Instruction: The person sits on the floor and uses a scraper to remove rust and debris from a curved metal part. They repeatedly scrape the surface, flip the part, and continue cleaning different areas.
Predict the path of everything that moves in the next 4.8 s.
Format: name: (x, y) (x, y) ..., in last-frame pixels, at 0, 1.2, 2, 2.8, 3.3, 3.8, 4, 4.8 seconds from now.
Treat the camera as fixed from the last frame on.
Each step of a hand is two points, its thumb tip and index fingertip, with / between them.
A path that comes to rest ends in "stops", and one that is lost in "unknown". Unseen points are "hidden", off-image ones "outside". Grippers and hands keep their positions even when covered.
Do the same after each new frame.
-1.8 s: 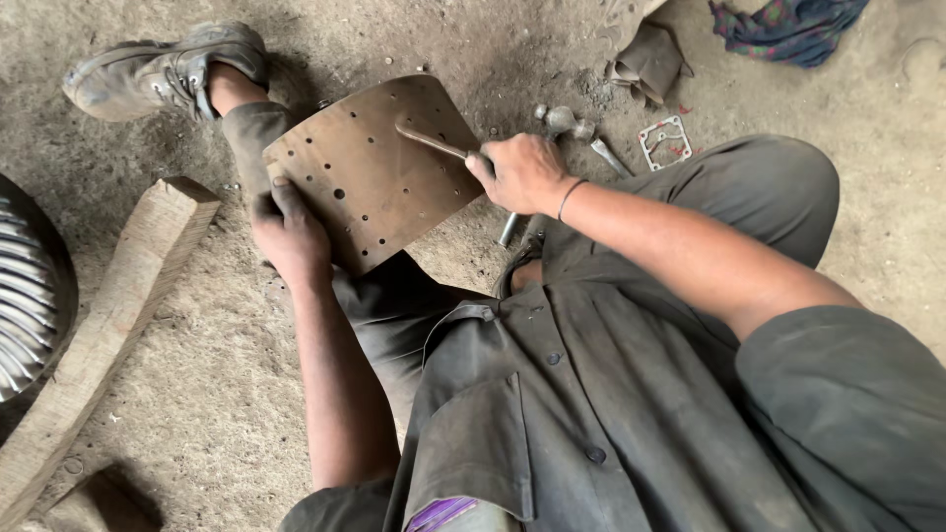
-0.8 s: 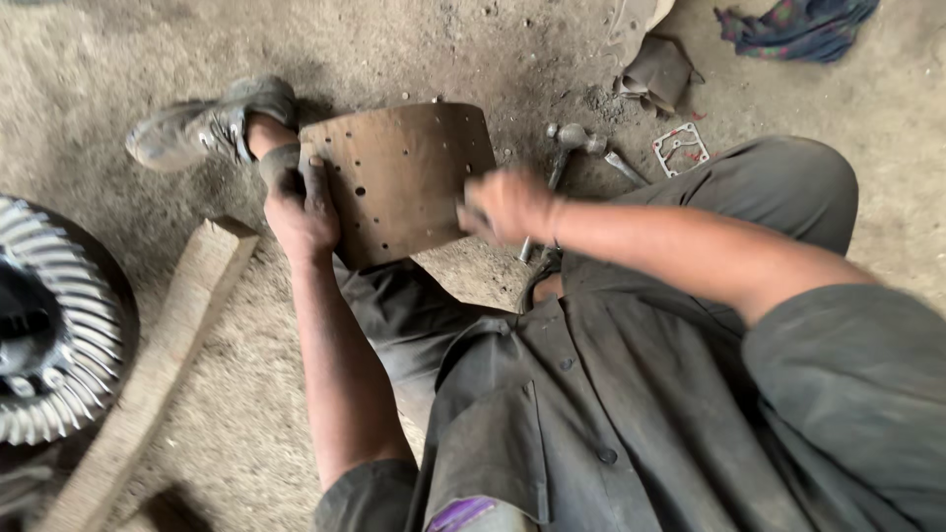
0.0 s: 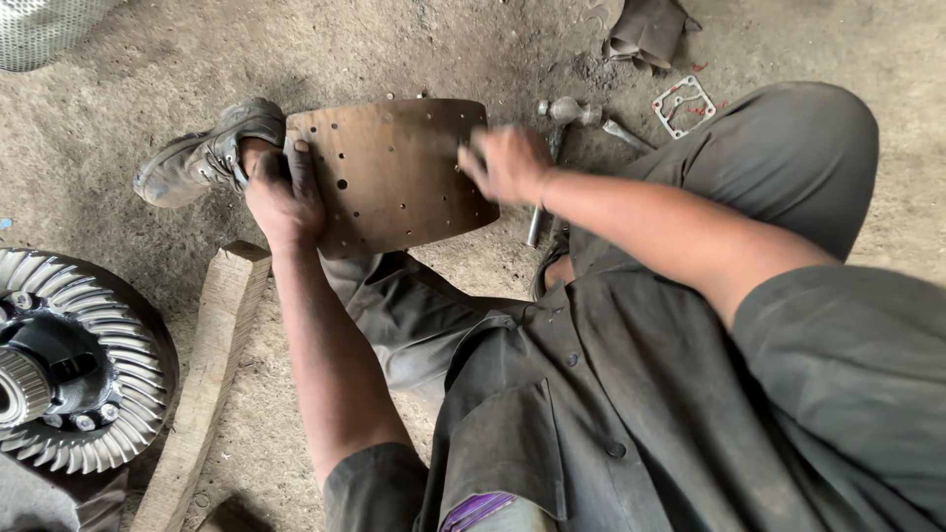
curved perforated metal brake shoe: (390, 174) (392, 172) (396, 175) (406, 152) stops
knife-like metal scraper: (455, 154) (458, 226) (445, 115) (455, 218) (454, 230) (467, 216) (469, 215) (482, 157)
left hand: (300, 144)/(292, 172) (299, 128)/(287, 160) (307, 130)/(292, 161) (322, 98)/(305, 121) (320, 90)/(303, 114) (321, 89)/(302, 113) (316, 85)/(299, 108) (315, 89)/(295, 110)
right hand: (461, 175)/(491, 182) (469, 200)/(500, 197) (458, 155)/(492, 171) (463, 202)/(493, 195) (470, 241)/(488, 225) (486, 221)/(500, 209) (485, 210)/(504, 206) (483, 173)/(508, 189)

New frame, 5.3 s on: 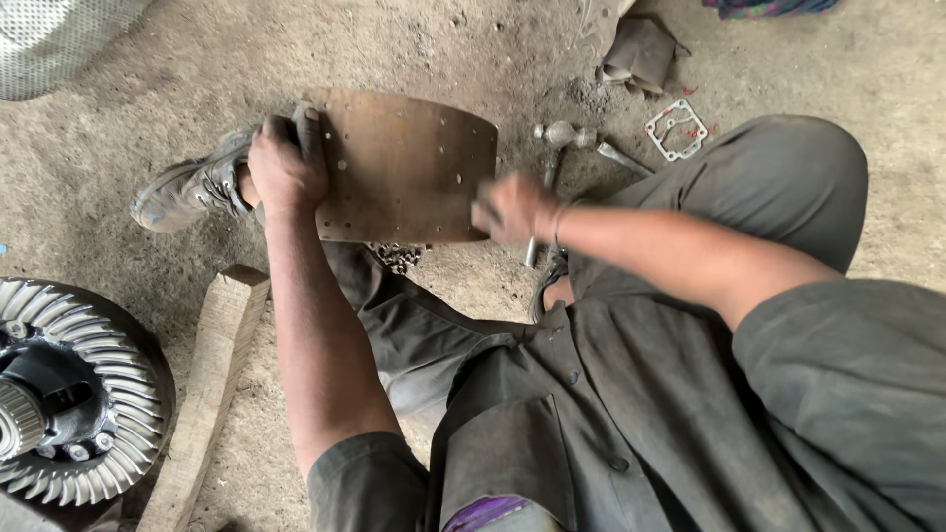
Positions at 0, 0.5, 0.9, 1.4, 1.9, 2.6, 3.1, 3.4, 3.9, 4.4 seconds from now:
curved perforated metal brake shoe: (398, 168) (398, 167) (403, 172) (400, 171) (398, 174) (396, 176) (390, 177) (388, 182) (382, 182) (380, 181)
knife-like metal scraper: (467, 208) (459, 225) (460, 219) (456, 201) (449, 184) (444, 233) (442, 204) (439, 186) (423, 150) (429, 194)
left hand: (310, 109)/(291, 134) (309, 109)/(294, 130) (313, 108)/(298, 132) (315, 119)/(306, 139) (318, 134)/(312, 150) (311, 124)/(312, 153) (298, 121)/(308, 152) (298, 128)/(309, 157) stops
right hand: (473, 195)/(498, 204) (475, 233)/(494, 224) (471, 205)/(490, 198) (453, 203)/(486, 207) (449, 202)/(478, 205) (448, 208)/(479, 203) (440, 212)/(471, 205) (434, 187)/(470, 198) (438, 179)/(479, 199) (444, 171)/(472, 199)

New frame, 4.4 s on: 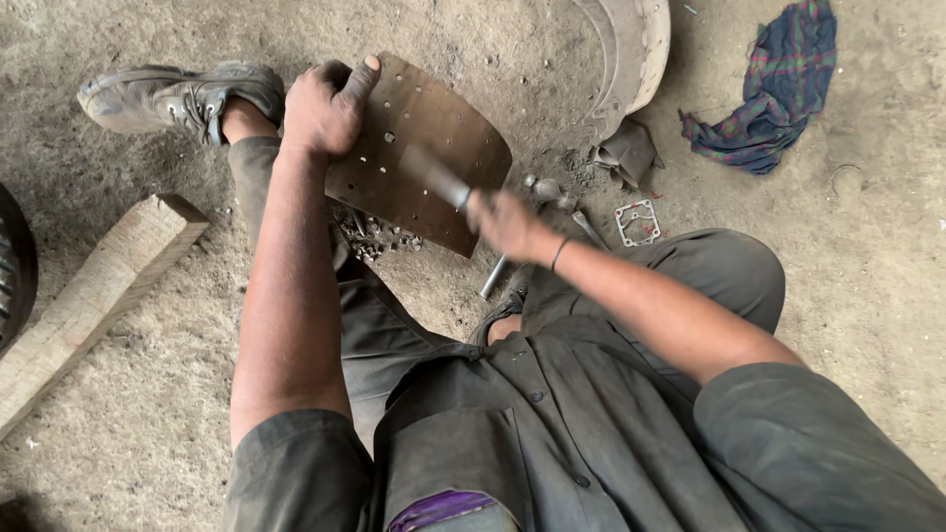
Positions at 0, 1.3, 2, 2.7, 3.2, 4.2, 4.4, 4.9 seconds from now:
curved perforated metal brake shoe: (420, 155) (421, 159) (426, 154) (433, 142) (430, 139) (430, 143) (427, 139) (452, 157)
knife-like metal scraper: (451, 189) (458, 155) (427, 227) (462, 206) (487, 162) (491, 163) (485, 158) (551, 105)
left hand: (375, 62)/(351, 96) (382, 78)/(370, 86) (388, 73)/(370, 80) (395, 48)/(363, 53) (394, 50)/(360, 52) (392, 50)/(357, 53) (389, 49)/(355, 52) (425, 62)/(395, 60)
right hand: (480, 178)/(484, 214) (464, 190)/(476, 229) (460, 193)/(481, 220) (488, 186)/(487, 208) (490, 186)/(491, 218) (492, 182)/(491, 215) (483, 191)/(484, 222) (534, 136)/(534, 150)

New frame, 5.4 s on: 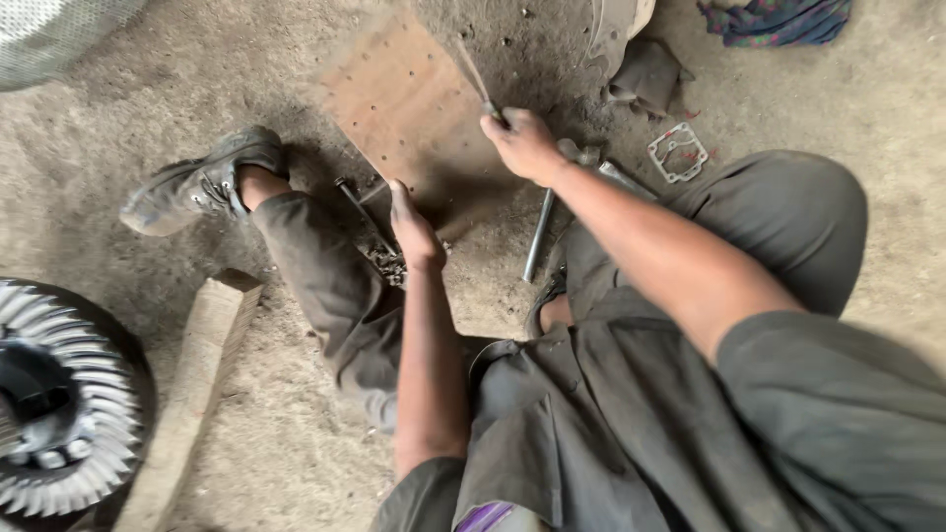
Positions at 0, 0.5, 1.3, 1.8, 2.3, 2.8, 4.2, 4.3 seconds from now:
curved perforated metal brake shoe: (418, 121) (434, 170) (439, 171) (450, 160) (448, 156) stops
knife-like metal scraper: (483, 92) (492, 124) (486, 147) (443, 184) (441, 155) (429, 178) (417, 163) (418, 144)
left hand: (392, 191)/(414, 178) (440, 222)/(437, 220) (473, 233)/(444, 234) (449, 222)/(462, 233) (477, 225)/(448, 226) (480, 222)/(452, 225) stops
right hand: (485, 126)/(502, 150) (499, 152)/(512, 163) (480, 173)/(488, 192) (463, 183)/(476, 199) (449, 173)/(467, 191) (434, 166)/(456, 174) (429, 171)/(449, 182) (427, 156)/(445, 171)

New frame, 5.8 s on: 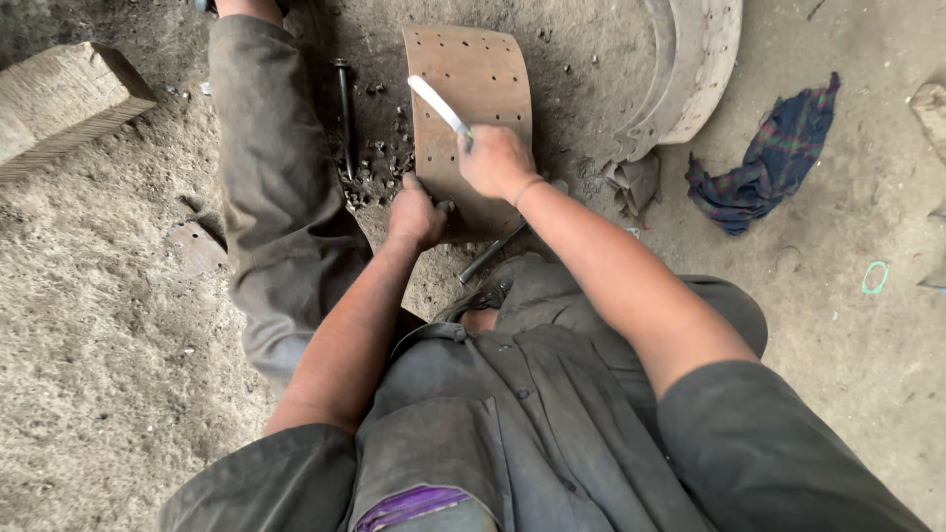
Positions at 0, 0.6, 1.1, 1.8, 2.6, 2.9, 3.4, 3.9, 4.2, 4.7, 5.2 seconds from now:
knife-like metal scraper: (451, 118) (455, 95) (463, 88) (454, 87) (458, 95) (449, 138) (454, 121) (453, 146) (451, 136) (449, 151) (457, 178)
left hand: (447, 207)/(415, 187) (447, 207)/(416, 189) (447, 206)/(416, 189) (448, 208)/(416, 192) (448, 206)/(415, 191) (449, 205)/(413, 197) (445, 213)/(412, 204) (446, 216)/(407, 207) stops
right hand: (460, 127)/(471, 144) (463, 122)/(471, 139) (464, 117)/(470, 133) (456, 120)/(464, 133) (462, 135)/(470, 147) (460, 160)/(470, 171) (461, 160)/(472, 175) (465, 168)/(475, 177) (459, 175)/(467, 188) (460, 170)/(470, 180) (458, 182)/(468, 190)

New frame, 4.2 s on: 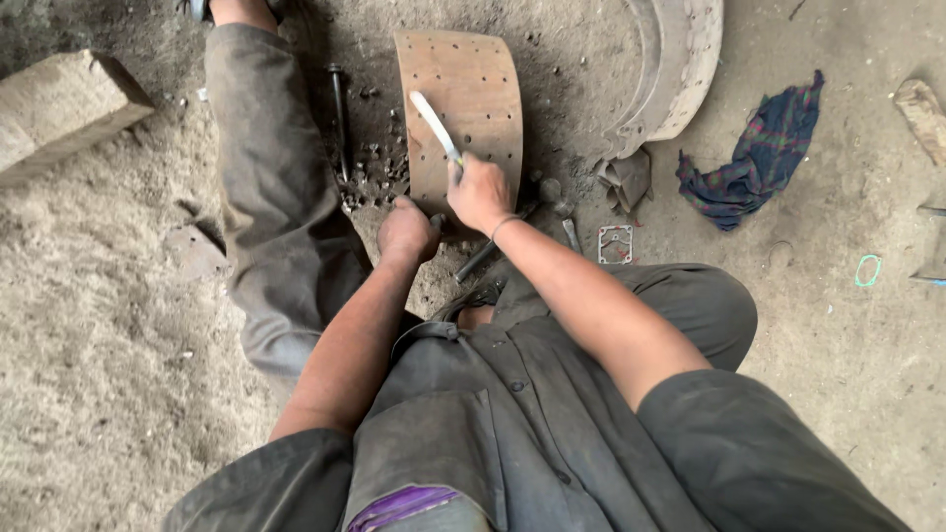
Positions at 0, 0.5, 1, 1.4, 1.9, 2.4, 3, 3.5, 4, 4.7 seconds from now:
curved perforated metal brake shoe: (463, 123) (462, 126) (460, 126) (460, 130) (458, 130) (456, 132) (455, 142) (447, 126) stops
knife-like metal scraper: (443, 139) (442, 154) (450, 181) (449, 188) (450, 186) (441, 169) (424, 206) (450, 182) (475, 159) (448, 184)
left hand: (442, 218)/(403, 211) (441, 219)/(401, 212) (441, 221)/(403, 214) (440, 221)/(402, 215) (439, 223)/(400, 216) (430, 227)/(397, 218) (416, 215)/(394, 218) (424, 225)/(384, 214) stops
right hand: (452, 177)/(461, 190) (454, 173)/(463, 183) (451, 184)/(461, 192) (453, 191)/(463, 199) (457, 202)/(468, 206) (439, 197)/(446, 212) (440, 195)/(443, 208) (455, 191)/(455, 216) (460, 179)/(457, 211) (455, 181)/(454, 209)

